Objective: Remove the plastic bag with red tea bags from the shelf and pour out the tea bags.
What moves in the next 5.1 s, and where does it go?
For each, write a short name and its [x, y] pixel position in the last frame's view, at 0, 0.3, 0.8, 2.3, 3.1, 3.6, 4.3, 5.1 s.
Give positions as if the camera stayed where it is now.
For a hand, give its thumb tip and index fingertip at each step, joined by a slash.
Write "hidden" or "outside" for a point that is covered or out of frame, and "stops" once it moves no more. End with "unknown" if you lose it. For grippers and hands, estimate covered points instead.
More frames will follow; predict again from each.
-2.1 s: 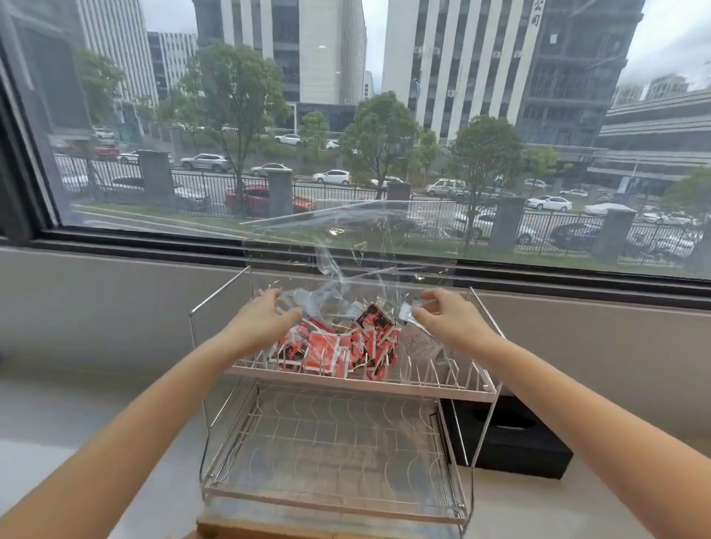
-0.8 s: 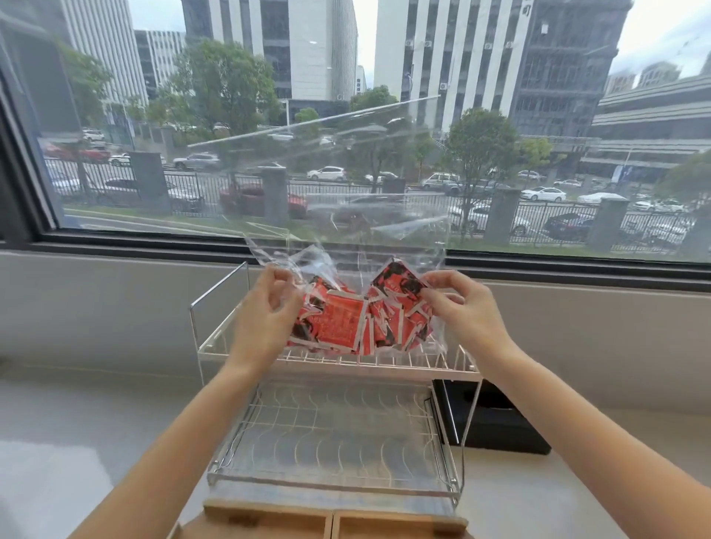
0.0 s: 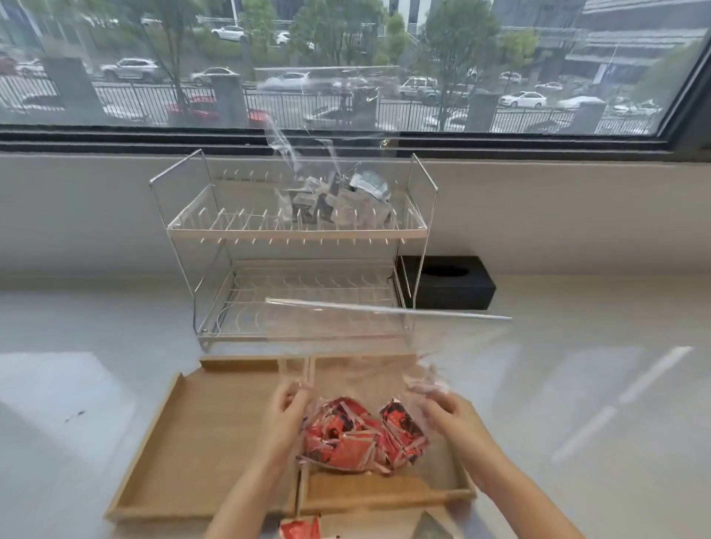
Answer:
clear plastic bag for red tea bags: [367, 389] [369, 379] [368, 367] [367, 394] [368, 373] [368, 360] [362, 350] [348, 367]
left hand: [313, 391]/[319, 392] [314, 362]/[308, 351] [288, 326]/[299, 323] [322, 354]/[332, 317] [309, 330]/[318, 329] [304, 321]/[309, 320] [285, 310]/[290, 310] [309, 367]/[283, 328]
right hand: [414, 398]/[403, 393] [430, 367]/[432, 351] [499, 271]/[478, 259] [332, 352]/[332, 372] [375, 278]/[373, 326] [414, 267]/[405, 303] [464, 245]/[464, 245] [392, 407]/[406, 365]

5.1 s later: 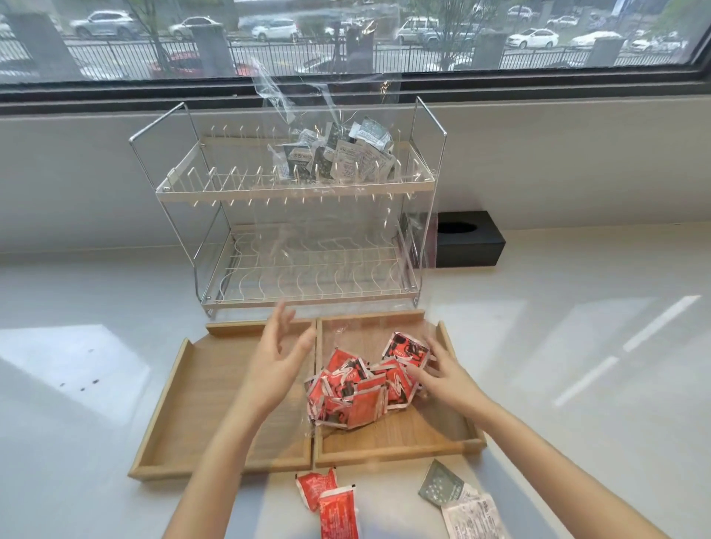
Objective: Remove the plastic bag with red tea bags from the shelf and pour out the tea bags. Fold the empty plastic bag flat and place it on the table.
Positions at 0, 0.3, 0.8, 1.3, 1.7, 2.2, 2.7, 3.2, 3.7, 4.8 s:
clear plastic bag for red tea bags: [355, 328] [353, 331] [354, 333] [383, 381] [385, 379] [392, 380] [399, 340] [403, 265] [378, 266] [360, 361]
pile of red tea bags: [364, 383] [368, 384] [372, 389] [391, 415] [390, 406] [388, 380] [381, 363] [389, 370] stops
left hand: [316, 329]/[287, 291] [354, 406]/[312, 350] [323, 394]/[317, 371] [365, 449]/[339, 394] [336, 453]/[329, 403] [312, 409]/[315, 380] [288, 316]/[292, 312] [270, 214]/[276, 206] [242, 281]/[254, 267] [270, 383]/[273, 380]
right hand: [402, 365]/[415, 324] [403, 379]/[416, 346] [409, 374]/[420, 367] [456, 415]/[469, 401] [469, 445]/[460, 411] [494, 371]/[486, 355] [509, 268]/[500, 271] [541, 158]/[534, 168] [539, 228]/[530, 227] [450, 350]/[444, 345]

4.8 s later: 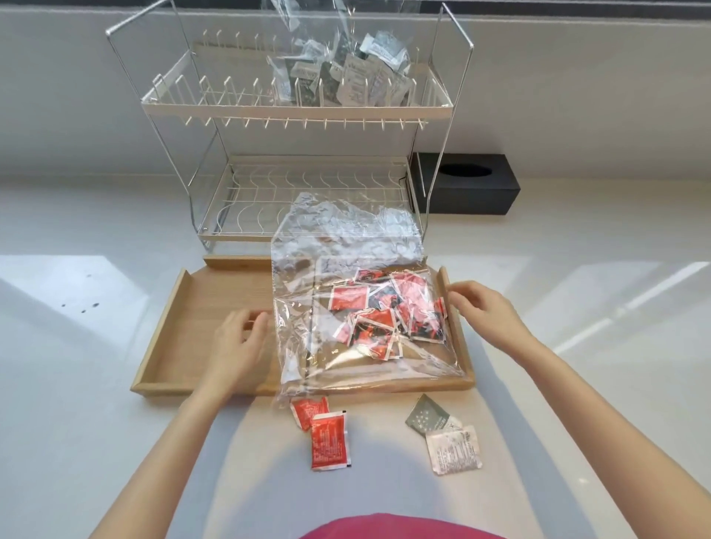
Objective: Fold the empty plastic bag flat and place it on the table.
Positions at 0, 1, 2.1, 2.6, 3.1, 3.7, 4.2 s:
clear plastic bag for red tea bags: [358, 298] [362, 319] [535, 330] [557, 282] [507, 257] [506, 257] [501, 256]
left hand: [266, 314]/[270, 312] [269, 290]/[280, 259] [405, 246]/[417, 240] [499, 252]/[469, 219] [464, 242]/[439, 214] [488, 251]/[466, 229] [487, 249]/[460, 230]
right hand: [450, 292]/[444, 288] [440, 259]/[435, 236] [638, 232]/[656, 225] [619, 236]/[606, 220] [545, 232]/[542, 217] [505, 252]/[501, 230] [496, 251]/[492, 229]

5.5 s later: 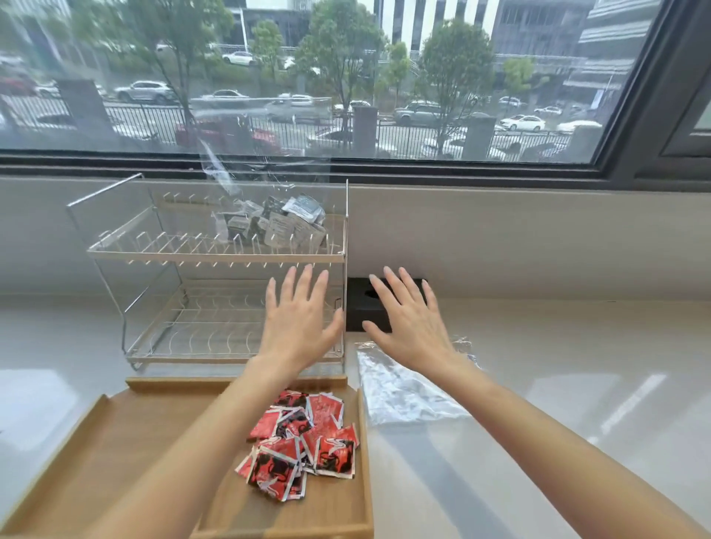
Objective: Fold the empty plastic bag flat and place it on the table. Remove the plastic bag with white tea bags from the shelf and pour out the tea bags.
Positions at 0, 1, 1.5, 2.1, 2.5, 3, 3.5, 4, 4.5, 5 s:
clear plastic bag for white tea bags: [270, 189] [268, 184] [284, 187] [250, 110] [230, 214] [214, 382] [207, 392] [210, 404] [215, 412] [212, 415]
pile of white and gray tea bags: [272, 224] [275, 227] [288, 237] [261, 187] [239, 299] [231, 450] [212, 462] [212, 468] stops
left hand: [338, 301]/[321, 258] [196, 171]/[187, 160] [226, 191]/[211, 179] [156, 110]/[164, 113] [90, 218]/[91, 218] [118, 403]/[119, 376] [78, 344]/[82, 340] [114, 336]/[119, 336] [120, 342]/[114, 326] [120, 345]/[110, 325]
right hand: [361, 314]/[370, 265] [278, 183]/[308, 161] [298, 198]/[321, 186] [276, 130]/[289, 121] [249, 246]/[267, 226] [232, 416]/[246, 393] [267, 322]/[270, 314] [161, 294]/[158, 318] [138, 338]/[128, 358] [131, 338]/[123, 353]

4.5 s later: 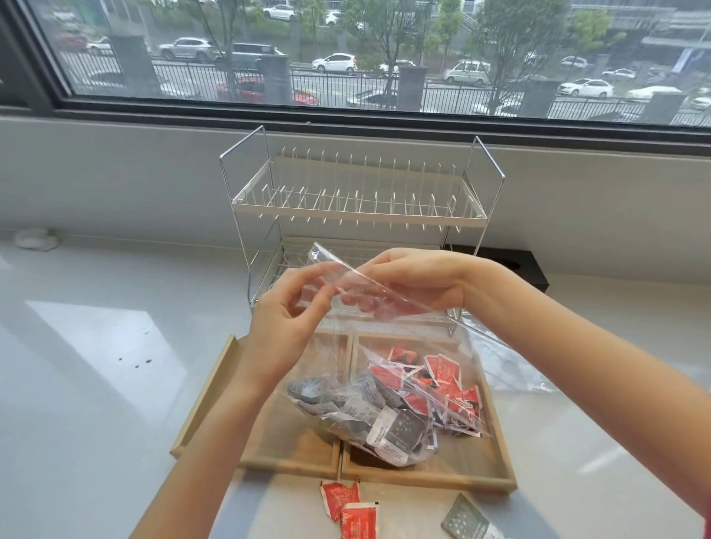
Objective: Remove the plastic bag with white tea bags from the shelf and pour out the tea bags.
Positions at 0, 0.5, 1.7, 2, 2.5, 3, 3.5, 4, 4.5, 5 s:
clear plastic bag for white tea bags: [372, 361] [369, 364] [367, 349] [367, 350] [369, 344] [365, 332] [364, 333] [362, 332] [366, 349] [311, 354]
pile of white and gray tea bags: [362, 416] [362, 415] [360, 419] [359, 419] [359, 416] [358, 414] [356, 411] [356, 410] [356, 419] [312, 409]
left hand: [336, 285]/[344, 268] [334, 288]/[342, 267] [317, 278]/[327, 289] [306, 275]/[319, 283] [305, 271]/[319, 280] [283, 266]/[299, 270] [256, 266]/[279, 269] [258, 292]/[272, 275] [311, 426]/[304, 387] [251, 409]/[246, 384]
right hand: [344, 283]/[329, 302] [342, 282]/[328, 296] [391, 253]/[365, 261] [405, 289]/[397, 307] [431, 291]/[426, 313] [469, 289]/[463, 290] [476, 281]/[479, 256] [394, 427]/[420, 382] [389, 453]/[411, 393] [358, 418]/[368, 375]

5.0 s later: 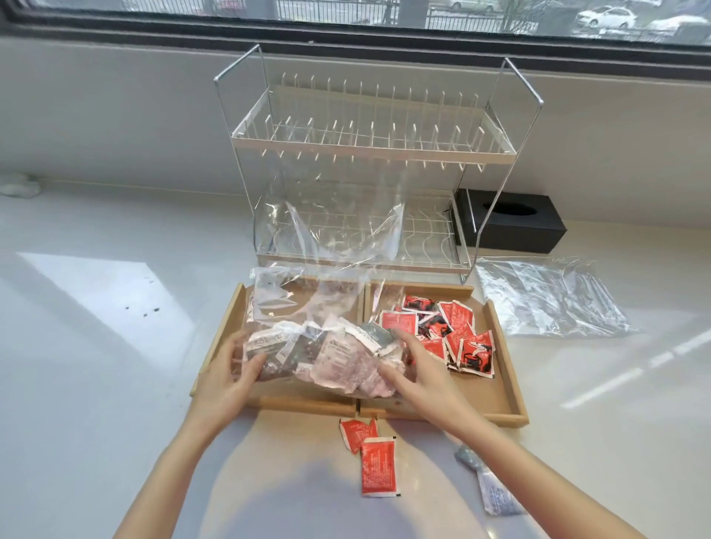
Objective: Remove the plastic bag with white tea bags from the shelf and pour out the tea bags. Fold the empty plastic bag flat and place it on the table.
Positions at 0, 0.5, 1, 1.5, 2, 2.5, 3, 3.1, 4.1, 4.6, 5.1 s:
clear plastic bag for white tea bags: [328, 300] [306, 316] [301, 313] [294, 298] [281, 216] [349, 130] [377, 272] [378, 294] [375, 320] [375, 336] [383, 313]
pile of white and gray tea bags: [324, 355] [310, 363] [306, 333] [297, 326] [293, 345] [302, 346] stops
left hand: [269, 355]/[262, 331] [255, 411]/[244, 351] [215, 349]/[238, 338] [180, 254]/[181, 259] [117, 95]/[123, 111] [207, 82]/[213, 62] [314, 344]/[317, 339] [313, 367]/[317, 365] [301, 290]/[299, 309] [299, 279]/[299, 281] [300, 278]/[307, 251]
right hand: [377, 362]/[386, 321] [363, 399]/[373, 339] [386, 322]/[376, 321] [386, 213]/[380, 226] [405, 79]/[395, 94] [511, 24]/[495, 29] [477, 329]/[471, 323] [470, 354]/[466, 350] [454, 283]/[453, 282] [453, 279]/[455, 268] [478, 270]/[473, 258]

